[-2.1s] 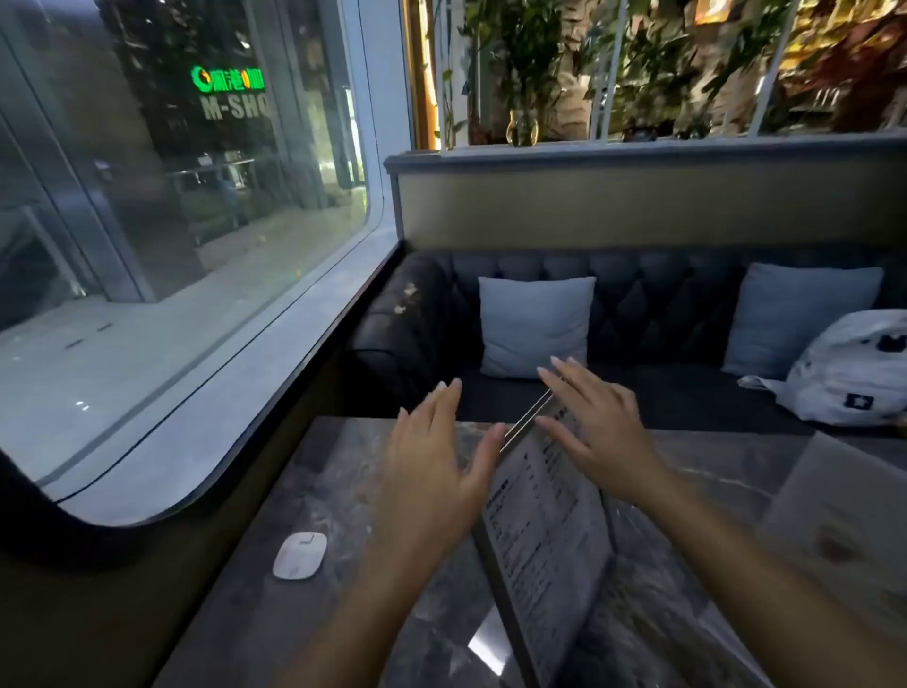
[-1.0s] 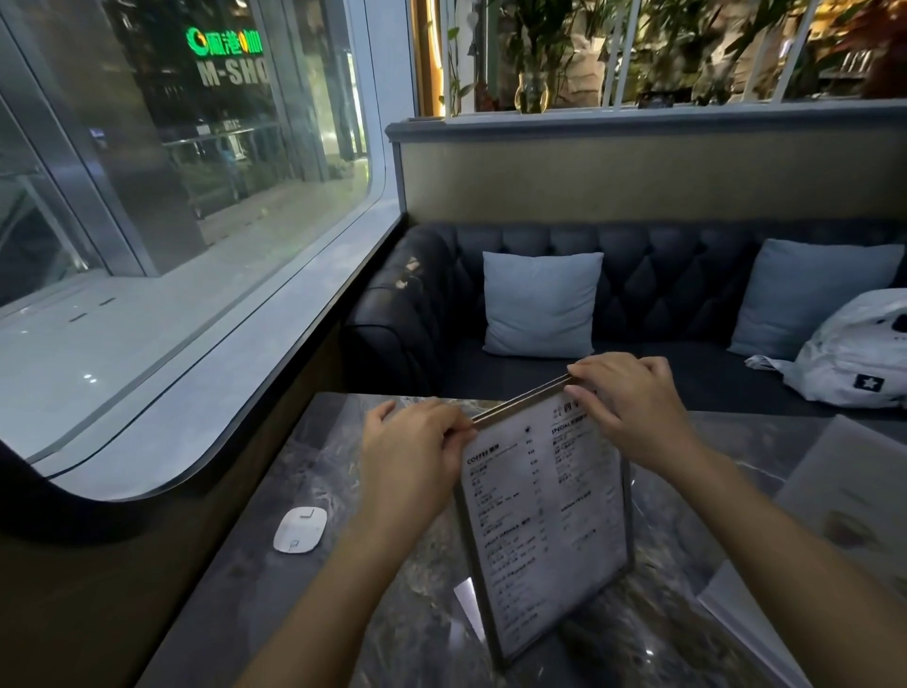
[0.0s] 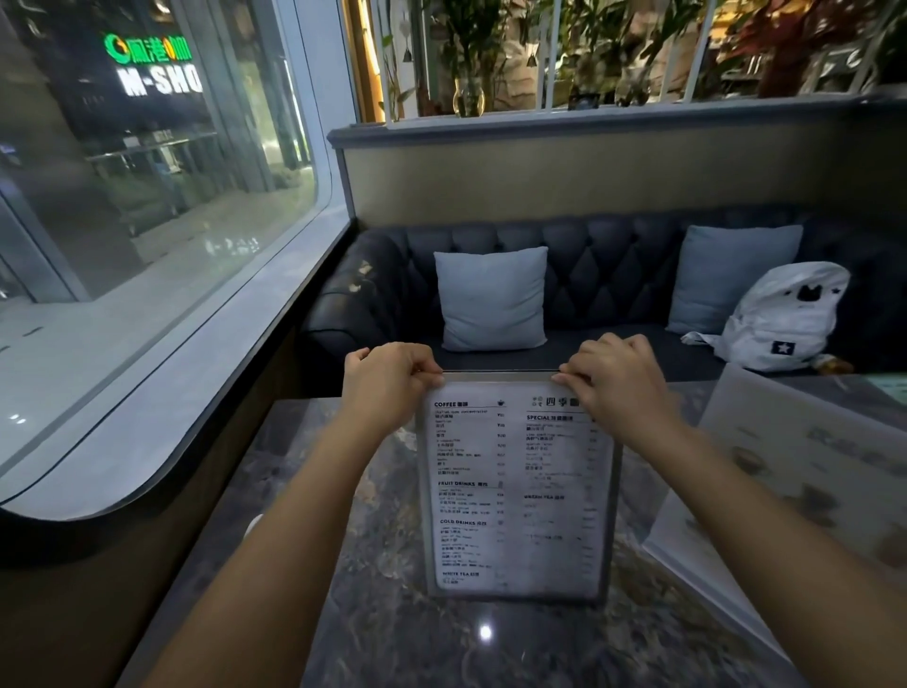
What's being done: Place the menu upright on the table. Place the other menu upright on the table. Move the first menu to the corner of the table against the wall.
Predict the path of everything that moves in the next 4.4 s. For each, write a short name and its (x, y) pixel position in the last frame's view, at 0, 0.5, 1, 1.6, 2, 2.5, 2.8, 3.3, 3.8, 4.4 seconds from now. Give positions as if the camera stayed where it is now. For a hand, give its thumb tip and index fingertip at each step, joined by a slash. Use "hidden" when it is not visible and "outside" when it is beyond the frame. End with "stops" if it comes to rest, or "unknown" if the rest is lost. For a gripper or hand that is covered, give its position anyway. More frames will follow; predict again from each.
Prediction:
picture drinks menu in acrylic stand: (794, 504) (794, 504) (794, 504) (817, 534) (810, 525) (799, 520) stops
left hand: (439, 366)/(442, 378) (491, 344)/(481, 338) (717, 357)/(708, 345) (746, 377)/(780, 373) (741, 393)/(755, 400) (738, 421)/(760, 426) (743, 420)/(763, 425) (788, 406)/(761, 388) (554, 370)/(543, 356) (452, 369)/(442, 335)
right hand: (558, 368)/(571, 377) (607, 371)/(615, 346) (868, 416)/(875, 398) outside outside outside outside outside (700, 362)/(696, 338) (605, 379)/(619, 373)

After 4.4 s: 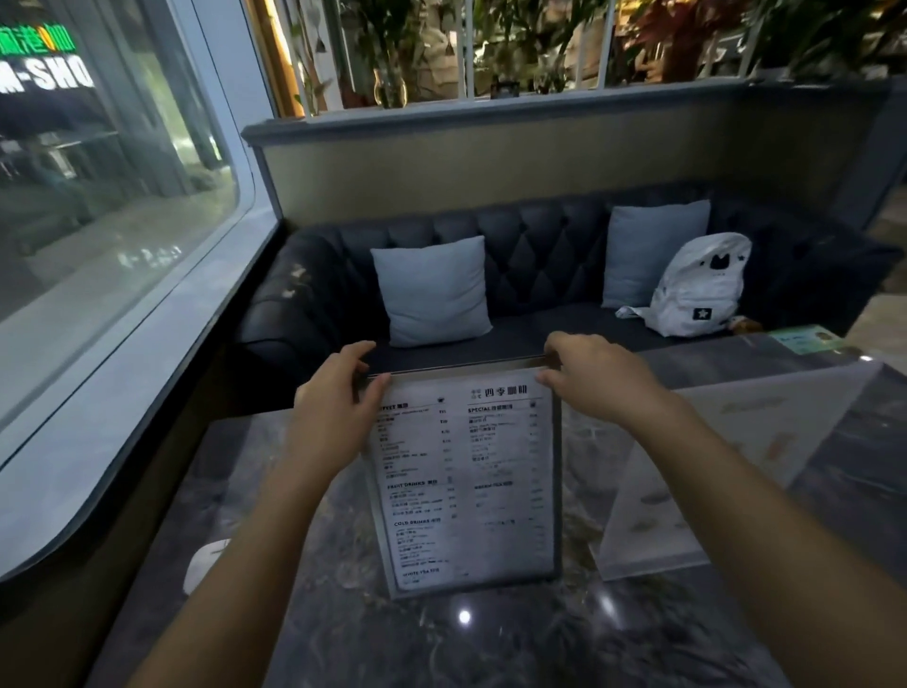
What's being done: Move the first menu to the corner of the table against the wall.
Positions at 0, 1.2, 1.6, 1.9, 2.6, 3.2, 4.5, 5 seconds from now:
gray-framed text menu: (465, 482) (465, 476) (414, 495) (289, 559) outside outside outside outside
left hand: (387, 372)/(374, 339) (381, 498)/(384, 484) (324, 535)/(328, 520) (179, 657)/(173, 643) outside outside outside outside
right hand: (536, 365)/(550, 358) (557, 461)/(545, 462) (506, 456)/(497, 460) (386, 484)/(376, 487) (150, 672)/(137, 677) outside outside outside

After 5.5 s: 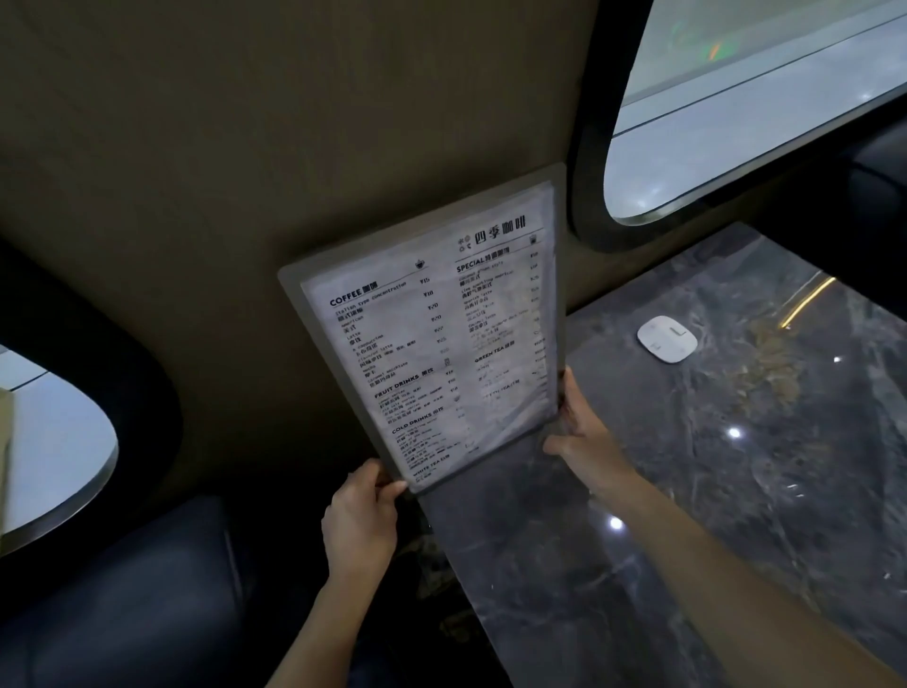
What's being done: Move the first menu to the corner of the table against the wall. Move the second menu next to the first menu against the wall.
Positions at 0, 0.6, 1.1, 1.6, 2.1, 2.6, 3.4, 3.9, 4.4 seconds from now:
gray-framed text menu: (442, 340) (428, 328) (396, 341) stops
picture drinks menu in acrylic stand: outside outside outside outside outside outside outside outside (811, 332)
left hand: (398, 478)/(387, 488) (394, 466)/(385, 470) (427, 468)/(423, 474) (656, 527)/(631, 503) outside outside outside outside (651, 332)/(652, 347)
right hand: (540, 446)/(557, 366) (518, 427)/(550, 352) (552, 437)/(570, 391) (797, 591)/(839, 545) outside outside outside outside (881, 392)/(882, 385)

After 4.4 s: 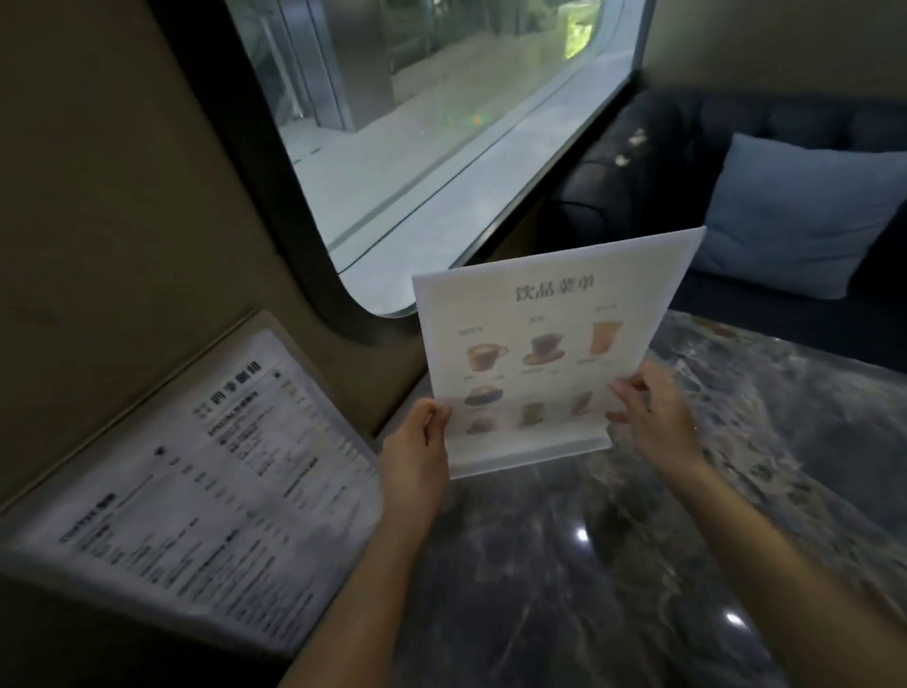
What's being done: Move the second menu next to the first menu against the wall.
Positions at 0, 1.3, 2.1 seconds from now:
picture drinks menu in acrylic stand: (543, 362) (435, 335) (408, 336)
left hand: (441, 407)/(449, 418) (344, 346)/(353, 353) (322, 343)/(334, 334)
right hand: (614, 379)/(612, 374) (480, 289)/(473, 301) (438, 288)/(439, 291)

